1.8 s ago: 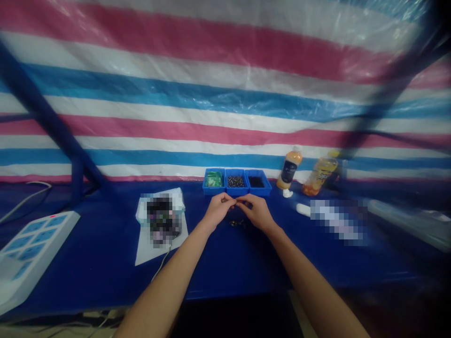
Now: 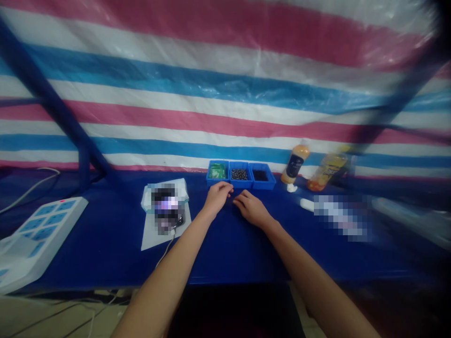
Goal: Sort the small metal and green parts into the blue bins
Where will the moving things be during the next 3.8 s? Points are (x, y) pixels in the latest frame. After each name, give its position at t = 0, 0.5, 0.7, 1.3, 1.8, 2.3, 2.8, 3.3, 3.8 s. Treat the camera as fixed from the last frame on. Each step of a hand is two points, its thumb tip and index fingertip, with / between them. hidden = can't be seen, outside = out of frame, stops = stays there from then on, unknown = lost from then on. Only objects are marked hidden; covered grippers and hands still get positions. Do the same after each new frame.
left hand: (233, 186)/(233, 190) (244, 195)/(244, 190) (245, 194)/(245, 190) (246, 194)/(247, 196) (238, 203)/(241, 198) (237, 206)/(240, 205) (242, 190)/(241, 192) (241, 190)/(238, 193) (237, 183)/(239, 191)
right hand: (236, 202)/(234, 201) (245, 190)/(245, 190) (245, 190)/(245, 192) (248, 190)/(250, 197) (255, 187)/(256, 189) (251, 191)/(250, 193) (241, 197)/(241, 193) (242, 196)/(239, 193) (244, 192)/(243, 196)

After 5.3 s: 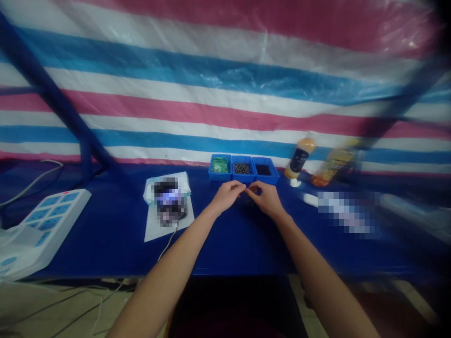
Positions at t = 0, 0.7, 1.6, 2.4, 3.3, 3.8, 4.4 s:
left hand: (245, 185)/(246, 189) (244, 186)/(243, 185) (230, 173)/(231, 177) (238, 180)/(238, 183) (250, 191)/(250, 189) (248, 183)/(247, 184) (221, 167)/(231, 176)
right hand: (246, 190)/(248, 190) (247, 188)/(245, 186) (249, 185)/(251, 177) (241, 201)/(244, 202) (248, 184)/(250, 189) (249, 185)/(246, 181) (249, 181)/(249, 179)

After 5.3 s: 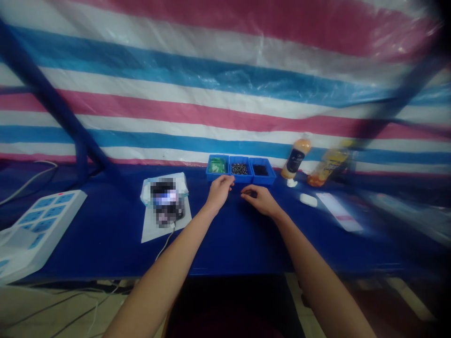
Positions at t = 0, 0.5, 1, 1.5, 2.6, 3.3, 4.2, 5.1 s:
left hand: (233, 177)/(235, 182) (243, 187)/(242, 189) (242, 186)/(241, 189) (239, 183)/(239, 187) (240, 184)/(240, 189) (241, 187)/(241, 190) (244, 192)/(244, 192) (235, 177)/(236, 184)
right hand: (242, 197)/(241, 194) (243, 191)/(244, 188) (244, 189)/(242, 188) (246, 185)/(248, 175) (251, 203)/(252, 204) (248, 195)/(249, 194) (242, 194)/(245, 193) (252, 180)/(255, 171)

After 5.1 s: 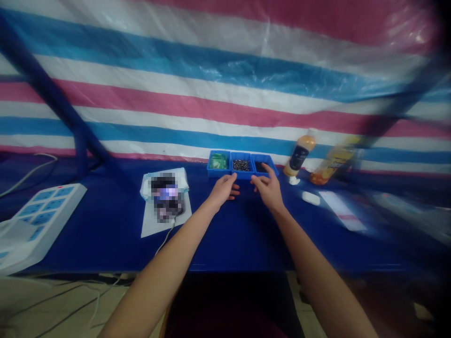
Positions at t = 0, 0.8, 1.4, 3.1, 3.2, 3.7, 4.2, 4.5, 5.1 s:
blue plastic bin: (218, 162) (218, 162) (218, 162) (273, 184) (271, 184) (258, 178) (245, 164) (211, 153) (217, 160)
left hand: (236, 173)/(237, 180) (240, 186)/(239, 181) (231, 176)/(229, 166) (259, 192)/(247, 172) (258, 191)/(245, 172) (248, 182)/(245, 176) (248, 184)/(231, 156) (225, 165)/(208, 156) (221, 170)/(222, 165)
right hand: (254, 177)/(257, 167) (248, 183)/(248, 183) (242, 179)/(240, 182) (281, 174)/(279, 167) (281, 174)/(279, 167) (262, 192)/(261, 162) (264, 152)/(247, 151) (240, 174)/(244, 165) (242, 171)/(242, 173)

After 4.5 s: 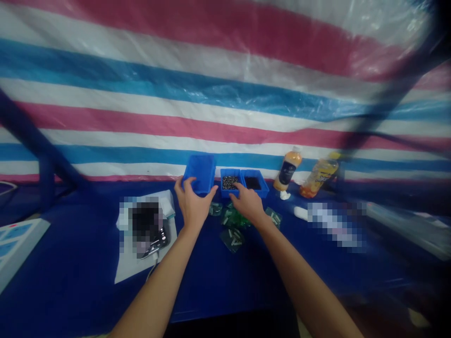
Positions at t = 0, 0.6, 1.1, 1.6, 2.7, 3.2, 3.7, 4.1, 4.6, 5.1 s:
blue plastic bin: (199, 175) (207, 180) (205, 185) stops
blue plastic bin: (230, 181) (230, 181) (233, 176) (223, 189) (238, 194) (235, 201) (235, 203) (235, 202) (234, 204) (229, 204)
left hand: (214, 188)/(197, 179) (212, 191)/(212, 185) (210, 189)/(209, 179) (204, 179)/(205, 180) (216, 190)/(222, 192) (214, 194)/(220, 197) (214, 199)/(221, 203) (211, 199)/(218, 202) (209, 202)/(213, 198) (205, 205)/(208, 197)
right hand: (231, 194)/(235, 184) (233, 191)/(234, 192) (240, 187)/(241, 184) (246, 200)/(237, 193) unknown

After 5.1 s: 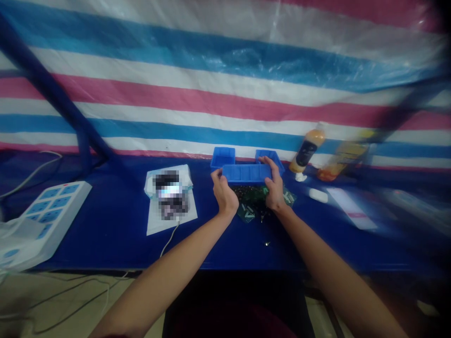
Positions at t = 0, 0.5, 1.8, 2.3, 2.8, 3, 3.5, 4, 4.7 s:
blue plastic bin: (246, 175) (238, 167) (246, 151) stops
blue plastic bin: (268, 157) (268, 157) (268, 157) (268, 157) (268, 157) (270, 159) (274, 146) (256, 160) (253, 163)
left hand: (220, 177)/(224, 171) (218, 170)/(225, 160) (261, 186)/(247, 183) (259, 187)/(248, 183) (245, 174)/(235, 163) (243, 175)/(232, 164) (240, 168)/(231, 156) (229, 158)/(227, 151) (225, 166)/(226, 162)
right hand: (269, 177)/(265, 157) (269, 173)/(262, 162) (252, 145)/(258, 153) unknown

